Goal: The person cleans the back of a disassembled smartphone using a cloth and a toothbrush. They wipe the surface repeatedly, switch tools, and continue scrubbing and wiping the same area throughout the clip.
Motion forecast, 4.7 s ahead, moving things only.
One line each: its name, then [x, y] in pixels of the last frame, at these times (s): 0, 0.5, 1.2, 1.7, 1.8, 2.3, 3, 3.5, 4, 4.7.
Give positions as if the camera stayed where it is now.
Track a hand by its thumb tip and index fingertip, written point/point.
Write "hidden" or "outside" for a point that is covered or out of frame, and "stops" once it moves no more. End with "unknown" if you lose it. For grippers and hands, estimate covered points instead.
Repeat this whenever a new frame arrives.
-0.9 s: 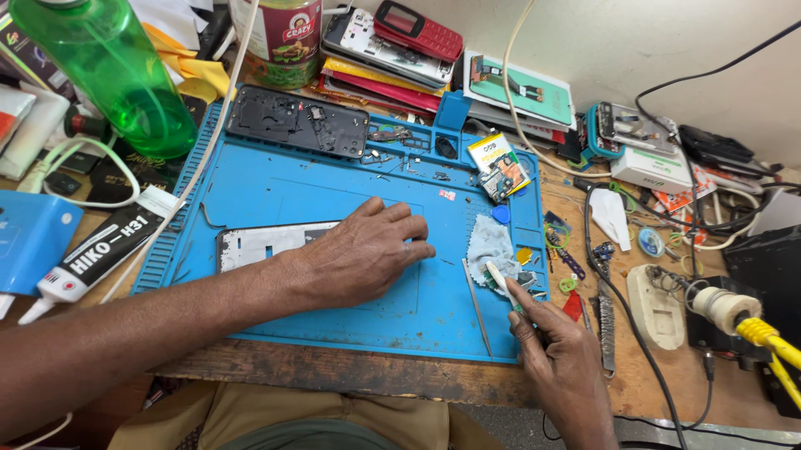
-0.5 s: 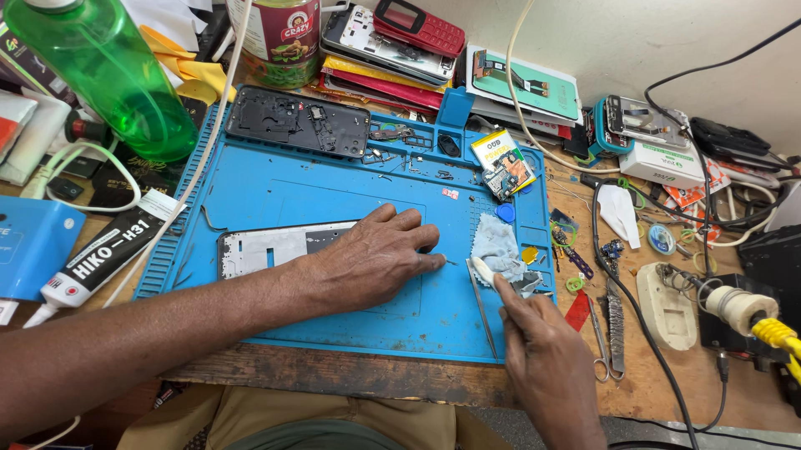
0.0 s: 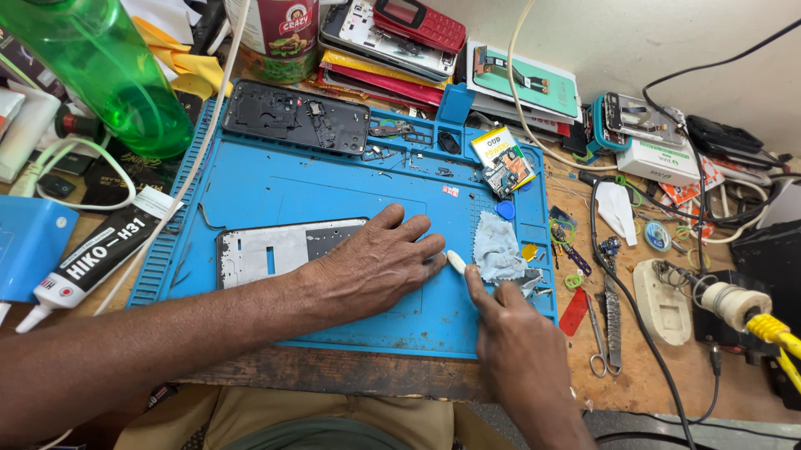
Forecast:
white and green toothbrush: [488, 304] [530, 322] [537, 300] stops
tiny thin black strip: [447, 263] [446, 265] [453, 271] [458, 276] [460, 278] [450, 285] [449, 282] [454, 285] stops
left hand: [420, 273]/[429, 258] [418, 267]/[436, 261] [444, 267]/[431, 273] [442, 270]/[428, 278] [442, 264]/[427, 276] [444, 283]/[433, 285] [443, 279]/[437, 279] [448, 287]/[436, 288] [445, 290]/[437, 290] [449, 284]/[434, 288]
right hand: [499, 315]/[473, 267] [510, 312]/[497, 272] [488, 288]/[484, 273] [463, 279]/[456, 285] [468, 279]/[460, 286] [455, 286]/[449, 292] [458, 286]/[452, 292] [460, 287]/[455, 290] [458, 292]/[455, 292] [465, 292]/[460, 292]

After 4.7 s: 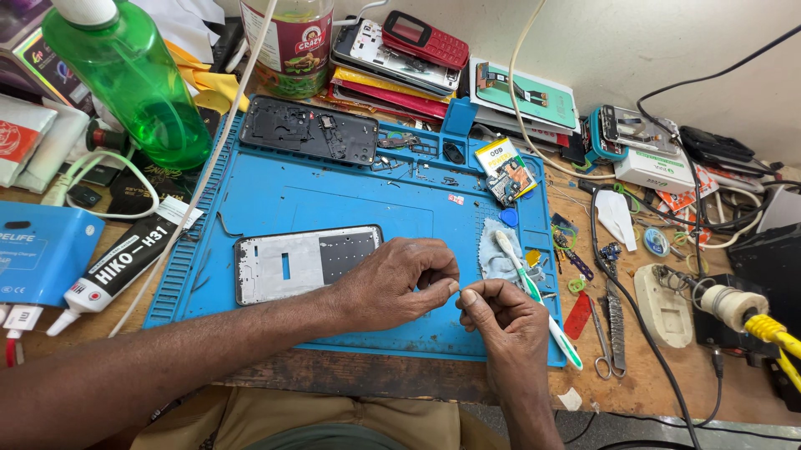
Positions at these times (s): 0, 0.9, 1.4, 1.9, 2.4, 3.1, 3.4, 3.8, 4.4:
tiny thin black strip: [459, 289] [462, 286] [458, 291] [453, 293] [462, 297] [456, 303] [463, 307] [452, 296] [447, 292]
left hand: [454, 286]/[440, 291] [456, 285]/[443, 291] [452, 284]/[437, 293] [447, 292]/[437, 295] [451, 288]/[438, 294] [451, 301]/[438, 303] [447, 291]/[434, 295] [448, 292]/[434, 298] [412, 297]/[437, 288]
right hand: [469, 295]/[465, 296] [468, 296]/[468, 293] [471, 297]/[463, 293] [457, 298]/[453, 303] [469, 301]/[464, 304] [460, 307]/[456, 309] [472, 304]/[462, 312] [458, 299]/[451, 302] [456, 291]/[461, 294]

